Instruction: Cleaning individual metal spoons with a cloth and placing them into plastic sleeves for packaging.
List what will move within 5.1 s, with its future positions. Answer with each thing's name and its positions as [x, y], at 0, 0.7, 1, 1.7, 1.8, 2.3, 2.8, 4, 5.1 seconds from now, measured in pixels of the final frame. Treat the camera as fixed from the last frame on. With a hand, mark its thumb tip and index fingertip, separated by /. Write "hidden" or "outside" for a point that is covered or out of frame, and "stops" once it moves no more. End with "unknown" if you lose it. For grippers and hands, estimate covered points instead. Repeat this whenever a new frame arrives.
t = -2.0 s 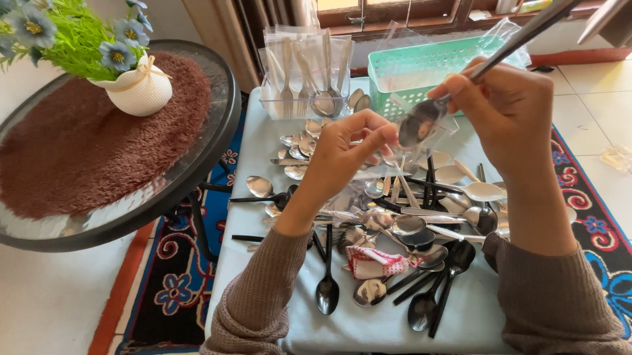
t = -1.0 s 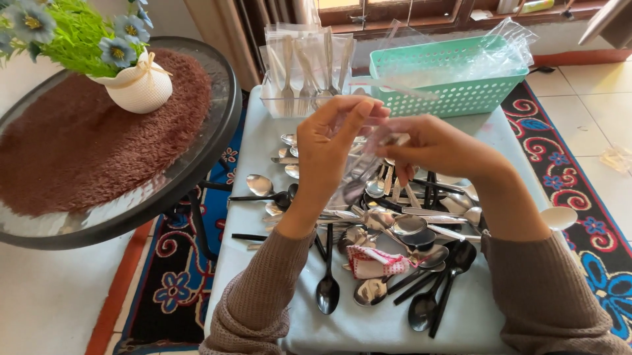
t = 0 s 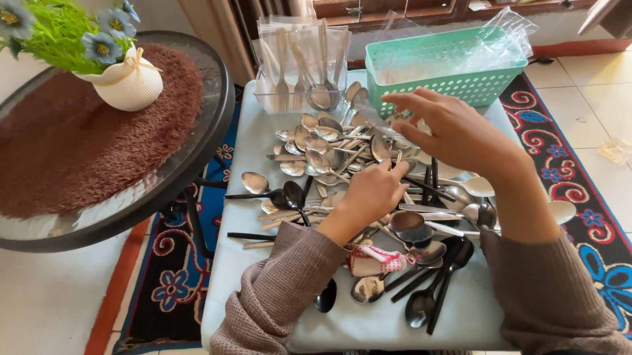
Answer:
metal spoon: [395, 133] [413, 139] stops
clear plastic sleeve: [387, 128] [407, 140] stops
red and white checked cloth: [375, 260] [375, 260] [359, 261] [394, 203] [402, 184] [396, 171] [388, 184] [405, 160] [384, 184]
left hand: [405, 185]/[404, 168] [389, 181]/[388, 178] [389, 172]/[381, 156] [376, 182]/[372, 186] [369, 184]/[376, 185] [364, 203]/[378, 185] [369, 207]/[383, 185] [369, 211]/[384, 187] [371, 213]/[383, 192]
right hand: [396, 128]/[386, 101] [374, 250]/[384, 245] [365, 265]/[363, 259] [388, 214]/[383, 193] [401, 191]/[395, 172] [397, 184]/[394, 170] [393, 195]/[385, 185] [417, 169]/[407, 159] [394, 193]/[385, 183]

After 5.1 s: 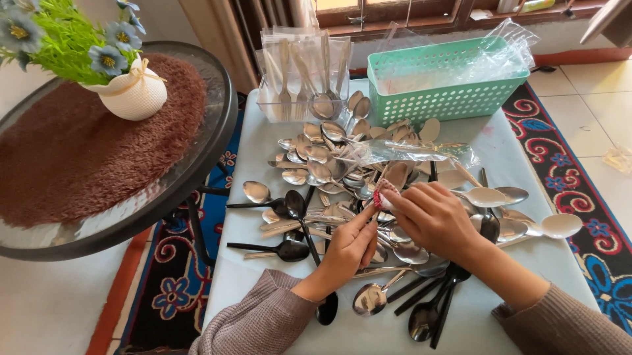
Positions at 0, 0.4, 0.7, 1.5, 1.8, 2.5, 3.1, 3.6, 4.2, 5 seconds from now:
red and white checked cloth: [384, 196] [387, 195] [403, 173] [405, 172] [397, 181] [400, 178] [379, 199] [373, 213] [368, 222] [355, 249]
left hand: [372, 223]/[384, 202] [374, 226]/[387, 204] [374, 225]/[388, 204] [377, 229]/[391, 210] [379, 229]/[393, 207] [369, 222]/[386, 200] [366, 215]/[381, 191] [361, 212]/[374, 189] [337, 196]/[379, 187] [340, 196]/[380, 186]
right hand: [395, 203]/[386, 194] [396, 201]/[385, 194] [411, 183]/[406, 173] [414, 183]/[407, 170] [407, 191]/[398, 179] [409, 187]/[401, 176] [390, 209]/[380, 197] [385, 219]/[369, 209] [379, 227]/[365, 212] [361, 252]/[349, 246]

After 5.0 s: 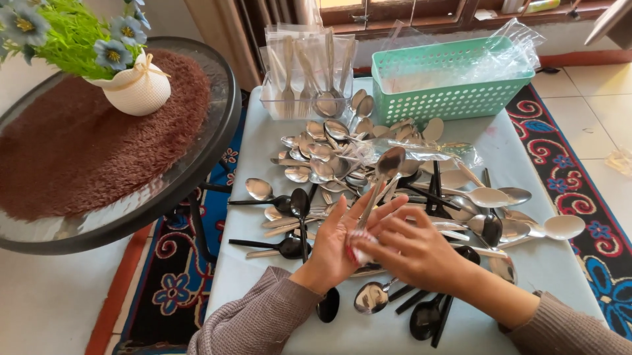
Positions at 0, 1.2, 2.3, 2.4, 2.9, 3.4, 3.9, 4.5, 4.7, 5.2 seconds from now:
red and white checked cloth: [359, 248] [360, 248] [366, 233] [368, 226] [369, 226] [364, 236] [364, 235] [358, 252] [370, 226] [377, 213]
left hand: [345, 194]/[385, 185] [338, 197]/[381, 183] [338, 198]/[378, 181] [341, 200]/[378, 182] [342, 201]/[379, 183] [342, 202]/[379, 183] [346, 202]/[383, 185] [343, 201]/[382, 184] [346, 199]/[381, 185] [362, 206]/[383, 195]
right hand: [365, 251]/[354, 244] [369, 252]/[349, 243] [375, 242]/[361, 228] [378, 236]/[361, 224] [378, 232]/[361, 220] [375, 242]/[357, 229] [368, 247]/[361, 230] [370, 255]/[351, 248] [380, 233]/[362, 219] [387, 222]/[372, 210]

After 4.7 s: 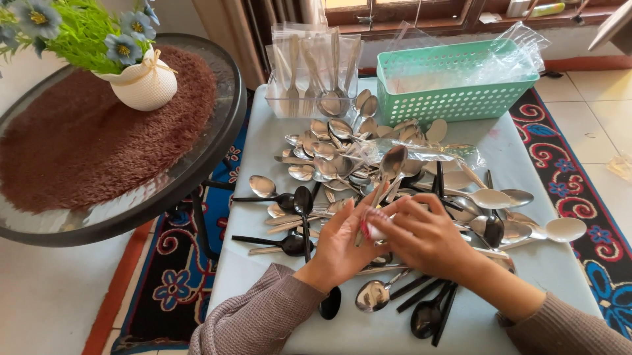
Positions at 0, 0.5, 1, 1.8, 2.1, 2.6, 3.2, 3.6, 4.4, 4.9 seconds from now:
red and white checked cloth: [373, 225] [380, 212] [398, 182] [402, 178] [398, 184] [403, 179] [397, 185] [402, 181] [404, 181] [398, 184]
metal spoon: [378, 193] [384, 197] [383, 200] [383, 202] [383, 202] [383, 202] [383, 203] [387, 203] [391, 207] [381, 200]
left hand: [350, 198]/[385, 184] [365, 205]/[387, 195] [375, 218]/[389, 200] [373, 218]/[387, 199] [375, 218]/[388, 197] [372, 218]/[387, 197] [375, 218]/[390, 197] [376, 221]/[392, 203] [379, 224]/[395, 207] [375, 215]/[384, 223]
right hand: [384, 232]/[366, 218] [390, 221]/[375, 209] [409, 194]/[399, 181] [417, 188]/[404, 174] [409, 194]/[397, 181] [416, 188]/[406, 172] [407, 195]/[395, 182] [410, 191]/[401, 175] [414, 194]/[402, 177] [414, 191]/[396, 178]

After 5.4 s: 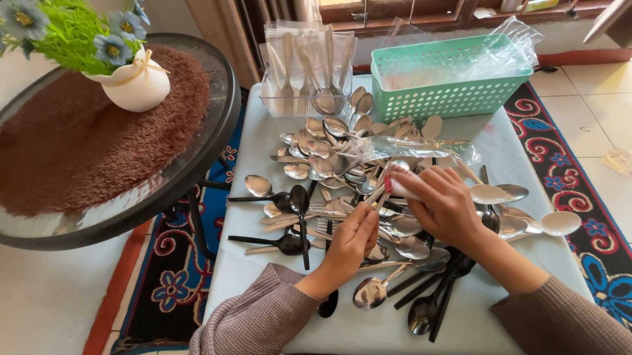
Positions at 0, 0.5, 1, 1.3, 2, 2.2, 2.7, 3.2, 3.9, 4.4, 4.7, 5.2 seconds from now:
red and white checked cloth: [397, 183] [398, 183] [400, 180] [397, 184] [395, 190] [412, 169] [420, 166] [413, 173] [397, 191] [394, 190] [403, 183] [414, 174]
metal spoon: [380, 199] [384, 203] [383, 201] [383, 198] [381, 199] [385, 194] [391, 200] stops
left hand: [372, 212]/[380, 230] [376, 218]/[391, 218] [376, 217]/[388, 202] [372, 215]/[389, 202] [370, 214]/[388, 202] [369, 214]/[389, 202] [373, 219]/[390, 208] stops
right hand: [409, 191]/[394, 176] [404, 195]/[392, 178] [417, 192]/[398, 171] [417, 195]/[398, 175] [412, 202]/[391, 181] [422, 179]/[413, 159] [425, 173]/[417, 160] [416, 180]/[410, 164] [402, 202]/[390, 186] [400, 203]/[389, 186] [407, 195]/[397, 177] [417, 180]/[413, 168]

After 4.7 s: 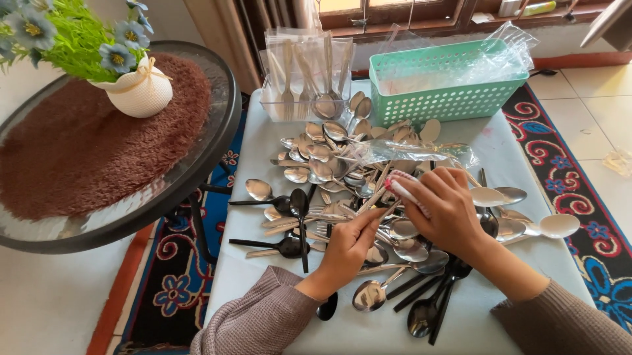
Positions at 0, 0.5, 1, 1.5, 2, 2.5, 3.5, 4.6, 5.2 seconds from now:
red and white checked cloth: [400, 185] [411, 176] [407, 174] [404, 174] [399, 180] [397, 184] [410, 176] [390, 197] [400, 186]
metal spoon: [391, 207] [390, 207] [377, 198] [375, 197] [373, 197] [373, 197] stops
left hand: [375, 223]/[390, 216] [372, 222]/[389, 215] [361, 213]/[380, 203] stops
right hand: [404, 197]/[394, 180] [414, 183]/[410, 170] [418, 181]/[406, 162] [414, 184]/[401, 163] [412, 192]/[396, 171] [412, 196]/[394, 175] [413, 180]/[406, 165] [407, 207]/[387, 190] [414, 195]/[398, 174]

